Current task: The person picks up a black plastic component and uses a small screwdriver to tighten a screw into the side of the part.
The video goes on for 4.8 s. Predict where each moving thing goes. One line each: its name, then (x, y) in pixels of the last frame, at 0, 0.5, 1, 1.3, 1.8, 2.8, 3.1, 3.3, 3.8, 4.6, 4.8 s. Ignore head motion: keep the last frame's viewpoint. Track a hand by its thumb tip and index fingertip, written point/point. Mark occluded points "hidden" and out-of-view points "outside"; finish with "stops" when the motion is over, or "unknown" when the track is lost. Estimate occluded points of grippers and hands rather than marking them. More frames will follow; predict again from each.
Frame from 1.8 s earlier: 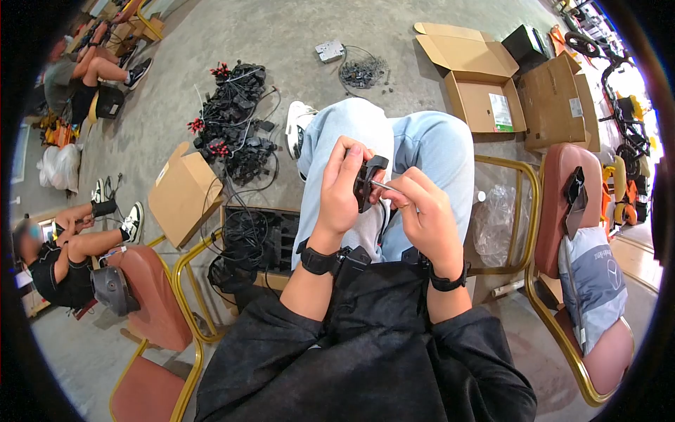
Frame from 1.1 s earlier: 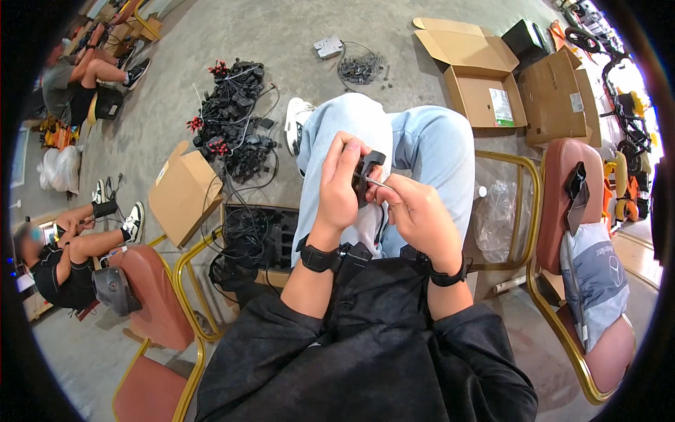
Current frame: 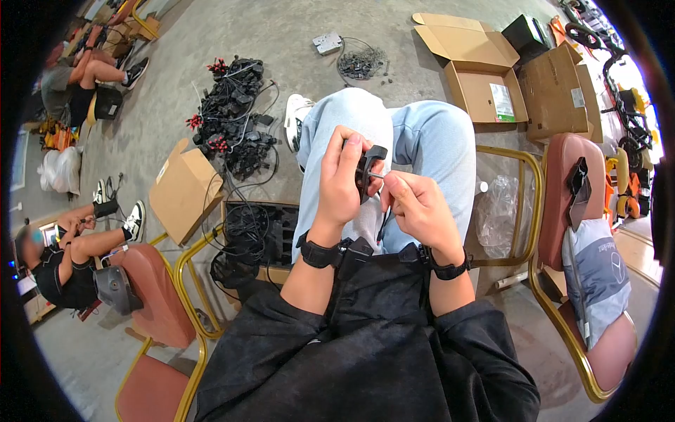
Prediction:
black plastic component with cable: (367, 171) (368, 174) (367, 173) (341, 165) (353, 172) stops
small metal screwdriver (hex key): (382, 177) (383, 178) (383, 178) (421, 166) (376, 177) stops
left hand: (353, 136)/(362, 149) (354, 135)/(364, 150) (353, 134)/(365, 148) (322, 128)/(339, 141) (339, 132)/(351, 146) (329, 149)/(360, 151) (332, 145)/(359, 152) (337, 145)/(359, 152) (334, 142)/(354, 150) (352, 143)/(365, 148) (344, 141)/(358, 146)
right hand: (388, 178)/(378, 199) (393, 175)/(378, 204) (393, 173)/(379, 204) (434, 164)/(427, 200) (384, 180)/(382, 196) (385, 177)/(383, 206) (386, 180)/(389, 206) (385, 179)/(389, 204) (384, 179)/(392, 202) (383, 185)/(379, 182) (383, 189)/(376, 186)

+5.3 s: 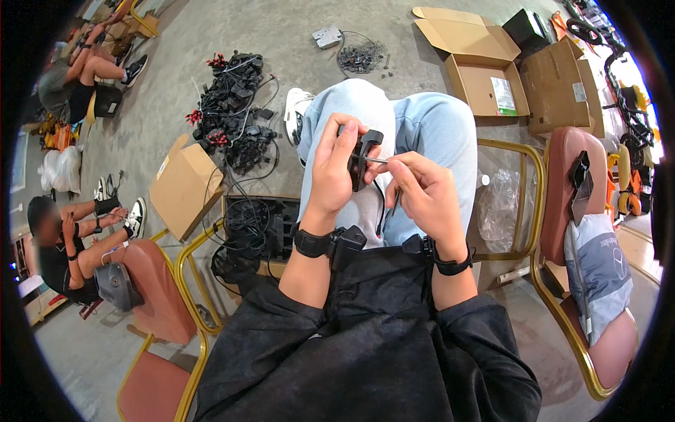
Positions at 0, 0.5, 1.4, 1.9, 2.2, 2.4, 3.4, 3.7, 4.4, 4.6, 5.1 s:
black plastic component with cable: (362, 159) (358, 157) (382, 170) (383, 195) (255, 220) (199, 224) (242, 143) (262, 125) (361, 124) (405, 153) (385, 153)
small metal screwdriver (hex key): (382, 161) (401, 157) (402, 181) (421, 198) (509, 197) (510, 199) (497, 134) (479, 145) (443, 151) (459, 158) (441, 143)
left hand: (348, 122)/(360, 133) (343, 120)/(357, 129) (376, 129)/(384, 144) (385, 166)/(386, 175) (262, 204)/(267, 193) (227, 208)/(208, 196) (263, 154)/(245, 136) (280, 135)/(264, 117) (395, 132)/(374, 95) (428, 137)/(426, 117) (379, 129)/(398, 128)
right hand: (391, 168)/(380, 169) (408, 170)/(398, 158) (423, 192)/(412, 180) (428, 219)/(426, 209) (495, 183)/(503, 186) (494, 179)/(504, 184) (487, 123)/(487, 130) (483, 132)/(483, 134) (446, 155)/(448, 144) (462, 161)/(464, 152) (444, 149)/(445, 137)

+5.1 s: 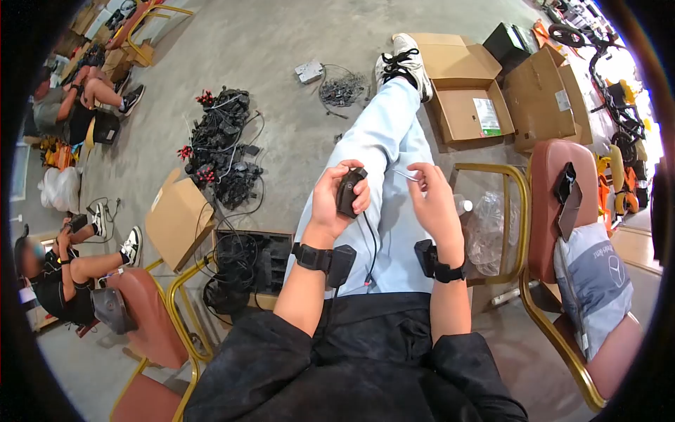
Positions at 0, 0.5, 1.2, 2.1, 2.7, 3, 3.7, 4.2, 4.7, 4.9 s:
black plastic component with cable: (349, 191) (358, 181) (347, 213) (353, 185) stops
small metal screwdriver (hex key): (408, 176) (397, 170) (363, 216) (370, 189) stops
left hand: (342, 168)/(361, 165) (346, 155)/(365, 152) (340, 188)/(349, 194) (352, 161)/(356, 167) stops
right hand: (412, 182)/(412, 170) (401, 185)/(398, 179) (372, 225)/(365, 211) (382, 197)/(372, 183) stops

